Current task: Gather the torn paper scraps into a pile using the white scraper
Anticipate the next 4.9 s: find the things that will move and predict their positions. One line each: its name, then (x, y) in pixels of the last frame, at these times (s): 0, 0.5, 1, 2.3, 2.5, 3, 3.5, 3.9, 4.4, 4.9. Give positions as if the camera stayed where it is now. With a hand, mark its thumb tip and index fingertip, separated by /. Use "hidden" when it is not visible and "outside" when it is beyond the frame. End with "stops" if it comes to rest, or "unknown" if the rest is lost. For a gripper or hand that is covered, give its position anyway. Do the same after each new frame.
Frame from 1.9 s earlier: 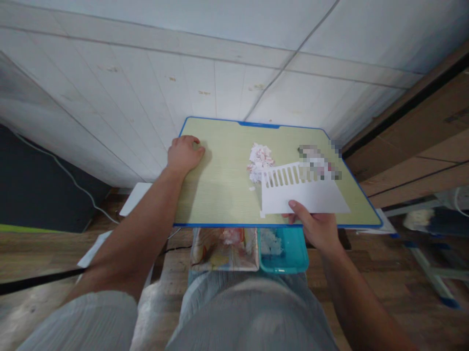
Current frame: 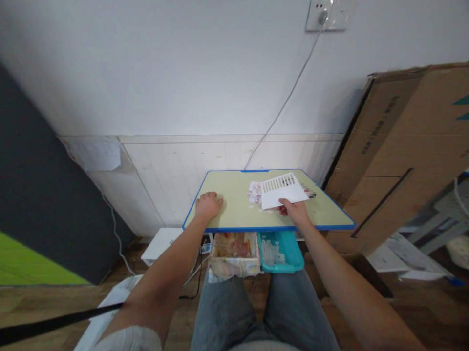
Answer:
white slotted plastic scraper: (282, 190) (281, 193) (285, 196) (293, 191) (295, 189) (293, 191) (290, 194) (288, 196) (287, 199) (295, 188)
right hand: (275, 193)/(276, 193) (275, 197)/(276, 197) (282, 196)/(284, 195) stops

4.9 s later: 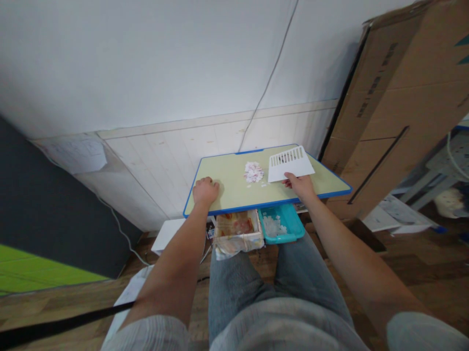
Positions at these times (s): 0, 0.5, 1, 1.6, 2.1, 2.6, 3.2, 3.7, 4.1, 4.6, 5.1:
white slotted plastic scraper: (289, 165) (289, 165) (291, 168) (288, 173) (290, 174) (291, 173) (289, 180) (290, 168) (298, 185) (290, 175) (284, 176)
left hand: (214, 183)/(211, 183) (214, 184)/(212, 183) (215, 184)/(211, 183) (214, 184)/(211, 183) (231, 175)/(229, 171) (231, 170)/(231, 168) (231, 170)/(231, 169) (231, 173)/(232, 171) (229, 172)/(230, 173) (230, 169)/(231, 167) (231, 169)/(230, 168)
right hand: (280, 171)/(282, 170) (281, 171)/(284, 169) (284, 170)/(287, 170) (285, 171)/(286, 173) (289, 181)/(293, 181) (287, 181)/(292, 183) (286, 185)/(294, 189) (283, 178)/(288, 188) (289, 194)/(290, 200) (284, 182)/(292, 190) (284, 182)/(289, 183)

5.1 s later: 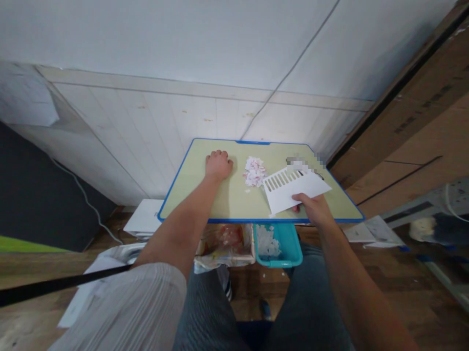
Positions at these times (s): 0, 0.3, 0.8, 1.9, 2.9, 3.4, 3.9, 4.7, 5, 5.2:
white slotted plastic scraper: (292, 188) (295, 189) (298, 175) (293, 189) (302, 176) (306, 177) (301, 174) (299, 175) (304, 173) (300, 174)
right hand: (291, 196)/(296, 197) (292, 197)/(298, 200) (286, 184)/(290, 190) (285, 193)/(294, 204) (289, 185)/(294, 195) (295, 183)/(295, 193) (288, 182)/(290, 199) stops

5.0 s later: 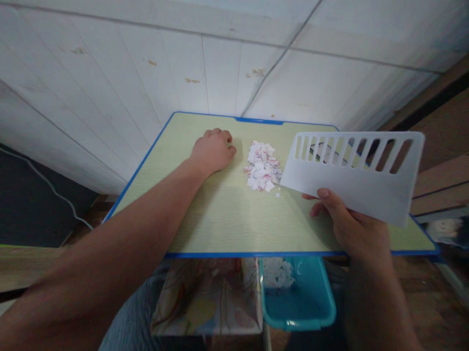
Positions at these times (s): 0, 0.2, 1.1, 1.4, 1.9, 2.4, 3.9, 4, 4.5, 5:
white slotted plastic scraper: (350, 174) (341, 174) (338, 182) (330, 186) (312, 187) (352, 204) hidden (360, 202) (307, 176) (312, 191)
right hand: (318, 190)/(314, 214) (315, 190)/(314, 216) (312, 200)/(315, 226) (304, 208)/(313, 229) (288, 217)/(296, 236) (337, 231)/(336, 241) unknown

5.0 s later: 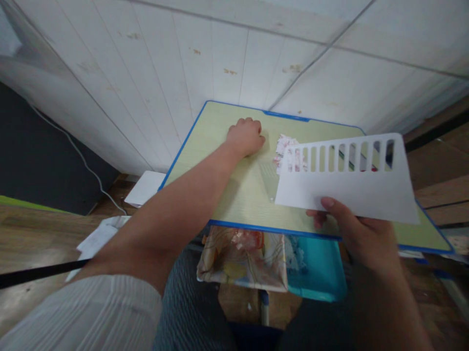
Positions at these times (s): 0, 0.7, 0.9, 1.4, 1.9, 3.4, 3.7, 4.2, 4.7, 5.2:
white slotted plastic scraper: (343, 178) (330, 179) (324, 188) (328, 170) (337, 176) (335, 199) (335, 198) (335, 199) (417, 210) (376, 202)
right hand: (316, 194)/(318, 214) (308, 197)/(310, 218) (301, 207)/(311, 231) (305, 185)/(307, 201) (312, 192)/(314, 206) (315, 216)/(320, 238) (313, 213)/(317, 236) (315, 215)/(320, 238) (389, 216)/(395, 206) (355, 213)/(362, 217)

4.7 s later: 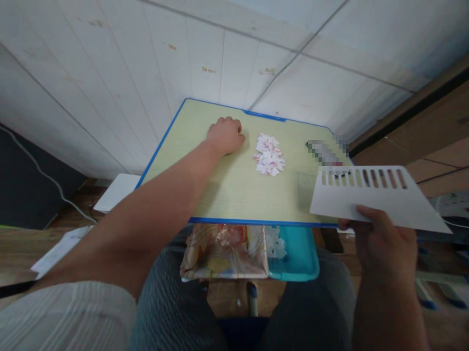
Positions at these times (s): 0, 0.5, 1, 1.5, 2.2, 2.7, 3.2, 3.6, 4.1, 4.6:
white slotted plastic scraper: (370, 196) (340, 192) (304, 186) (291, 169) (253, 180) (289, 161) (297, 176) (322, 172) (295, 141) (293, 127)
left hand: (239, 136)/(241, 133) (239, 137)/(241, 132) (240, 137)/(241, 133) (238, 136)/(240, 132) (234, 129)/(238, 128) (234, 131)/(237, 131) (233, 134)/(233, 134) (216, 154)/(214, 150) (219, 138)/(217, 136) (224, 129)/(224, 127)
right hand: (351, 203)/(355, 195) (325, 203)/(331, 206) (287, 198)/(297, 212) (288, 188)/(290, 179) (263, 188)/(257, 183) (284, 178)/(287, 176) (284, 191)/(290, 203) (303, 167)/(303, 171) (287, 138)/(291, 139) (281, 136)/(287, 142)

